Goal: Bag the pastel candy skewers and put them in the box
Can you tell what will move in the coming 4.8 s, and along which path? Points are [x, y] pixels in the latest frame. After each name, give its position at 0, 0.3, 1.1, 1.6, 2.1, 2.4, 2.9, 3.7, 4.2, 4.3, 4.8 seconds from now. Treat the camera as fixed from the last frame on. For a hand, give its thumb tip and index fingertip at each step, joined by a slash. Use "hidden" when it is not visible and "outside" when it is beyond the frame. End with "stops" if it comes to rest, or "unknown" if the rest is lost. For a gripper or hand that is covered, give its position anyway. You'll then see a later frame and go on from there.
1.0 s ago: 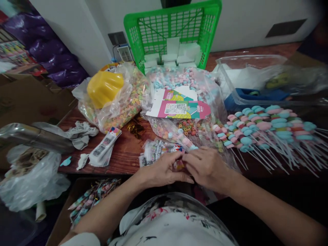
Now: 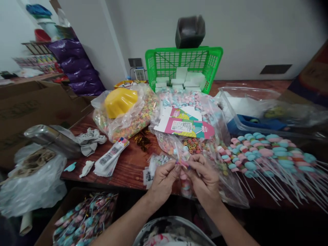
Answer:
pastel candy skewer: [184, 179] [183, 184] [148, 192] [131, 196] [118, 186] [118, 185] [122, 181] [124, 183] [127, 183] [127, 183] [141, 180]
clear printed candy bag: [185, 181] [183, 186] [147, 194] [129, 198] [118, 188] [117, 187] [122, 184] [124, 185] [126, 186] [127, 185] [140, 183]
left hand: [181, 167]/[186, 176] [184, 169]/[183, 180] [167, 192]/[166, 196] [145, 181]/[143, 190] [127, 169]/[128, 175] [123, 167]/[126, 171] [127, 164]/[129, 169] [128, 165]/[130, 169] [131, 166]/[132, 169] [131, 165]/[133, 169] [147, 159]/[149, 161]
right hand: [186, 167]/[182, 164] [186, 168]/[183, 168] [173, 180]/[174, 188] [151, 178]/[151, 185] [151, 150]/[152, 154] [153, 148]/[151, 151] [154, 141]/[153, 144] [150, 145]/[151, 147] [153, 149]/[152, 151] [153, 146]/[152, 148] [159, 151]/[157, 156]

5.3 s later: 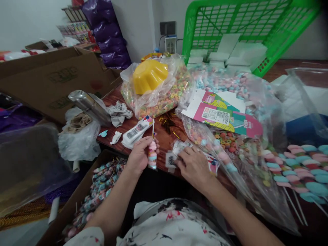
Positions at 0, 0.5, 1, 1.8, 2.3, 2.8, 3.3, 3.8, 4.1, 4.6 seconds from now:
pastel candy skewer: [152, 154] [153, 163] [172, 168] [198, 172] [192, 209] [198, 179] [224, 156] [165, 178] [161, 174] hidden
clear printed candy bag: [152, 156] [153, 164] [171, 170] [196, 173] [190, 208] [198, 179] [227, 150] [163, 181] [158, 176] hidden
gold twist tie: [177, 135] [173, 148] [177, 151] [211, 168] [228, 208] [225, 197] [222, 185] [177, 167] [165, 176] hidden
left hand: [156, 140]/[156, 139] [159, 148]/[159, 149] [180, 155]/[180, 160] [213, 175]/[204, 180] [212, 222]/[211, 217] [211, 206]/[203, 194] [230, 160]/[237, 154] [178, 177]/[179, 173] [156, 175]/[163, 172] unknown
right hand: [180, 159]/[181, 160] [180, 155]/[176, 158] [186, 156]/[177, 153] [207, 176]/[209, 181] [230, 229]/[214, 216] [218, 199]/[213, 199] [221, 176]/[223, 186] [184, 168]/[181, 174] [160, 178]/[165, 184] [176, 206]/[177, 205]

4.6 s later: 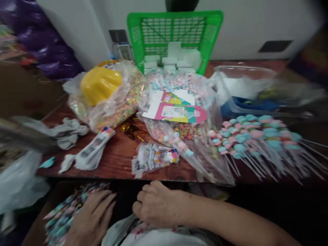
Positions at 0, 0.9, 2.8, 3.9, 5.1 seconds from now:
pastel candy skewer: hidden hidden [204, 153] [171, 160] [172, 172]
clear printed candy bag: [158, 157] [158, 157] [155, 149] [156, 155] [176, 186]
right hand: [143, 212]/[144, 211] [231, 161]/[231, 162] [243, 166]/[238, 162] [198, 166]/[188, 163] [192, 177]/[183, 177]

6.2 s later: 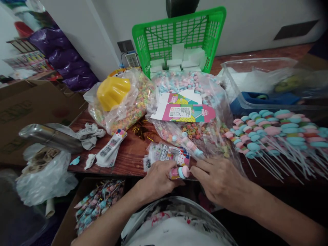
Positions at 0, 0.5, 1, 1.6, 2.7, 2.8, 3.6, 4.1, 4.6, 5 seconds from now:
pastel candy skewer: [179, 173] [180, 174] [181, 174] [172, 160] [174, 177] [171, 179] [146, 188] [131, 174] [121, 173] [140, 157]
clear printed candy bag: [175, 173] [178, 174] [181, 174] [172, 160] [175, 179] [171, 182] [144, 190] [130, 176] [121, 175] [140, 159]
gold twist tie: hidden hidden hidden hidden hidden hidden hidden hidden [142, 133] [151, 137]
left hand: [183, 183]/[178, 176] [187, 190]/[183, 179] [199, 193]/[194, 177] [177, 155]/[171, 161] [173, 163]/[179, 166] [172, 160]/[174, 170] [159, 172]/[156, 180] [135, 167]/[134, 180] [123, 155]/[127, 159] [142, 141]/[146, 146]
right hand: [200, 173]/[194, 177] [196, 170]/[193, 172] [191, 172]/[189, 175] [184, 156]/[173, 155] [177, 157]/[171, 158] [188, 154]/[181, 147] [162, 170]/[152, 166] [140, 137]/[141, 139] [142, 130]/[143, 132] [153, 134]/[154, 133]

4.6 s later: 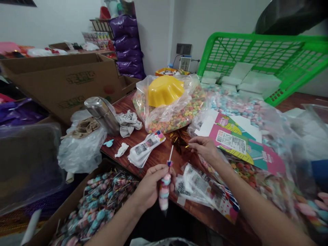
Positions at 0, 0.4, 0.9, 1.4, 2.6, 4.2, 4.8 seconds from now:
pastel candy skewer: [165, 189] [197, 185] [236, 217] [231, 228] outside outside [265, 220]
clear printed candy bag: [165, 192] [196, 188] [234, 219] [230, 230] outside outside [265, 220]
gold twist tie: [188, 146] [214, 165] [268, 212] [242, 205] outside outside outside
left hand: [171, 169]/[172, 174] [206, 167]/[204, 173] [258, 207]/[246, 211] [246, 210]/[238, 220] outside [242, 229]/[251, 235] [252, 211]/[255, 197]
right hand: [189, 144]/[188, 144] [220, 164]/[218, 161] [282, 221]/[275, 220] [254, 218]/[243, 201] outside outside [277, 224]/[270, 231]

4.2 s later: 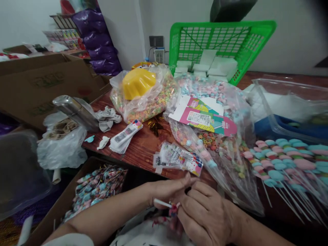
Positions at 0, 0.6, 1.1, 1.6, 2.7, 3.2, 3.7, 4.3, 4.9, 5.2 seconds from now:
pastel candy skewer: [173, 212] [199, 159] [148, 175] hidden hidden hidden hidden hidden hidden hidden
clear printed candy bag: [173, 213] [199, 159] [149, 171] hidden hidden hidden hidden hidden hidden hidden
gold twist tie: [174, 206] [152, 202] [136, 199] hidden hidden hidden hidden hidden hidden hidden
mostly blue pastel candy skewer: hidden hidden hidden hidden hidden hidden [251, 163] [239, 167] [235, 168] [231, 168]
left hand: [191, 172]/[204, 178] [191, 155]/[197, 148] [146, 182]/[149, 151] unknown
right hand: [187, 221]/[180, 222] [207, 160]/[202, 164] [143, 202]/[138, 204] [173, 195]/[163, 196] outside unknown

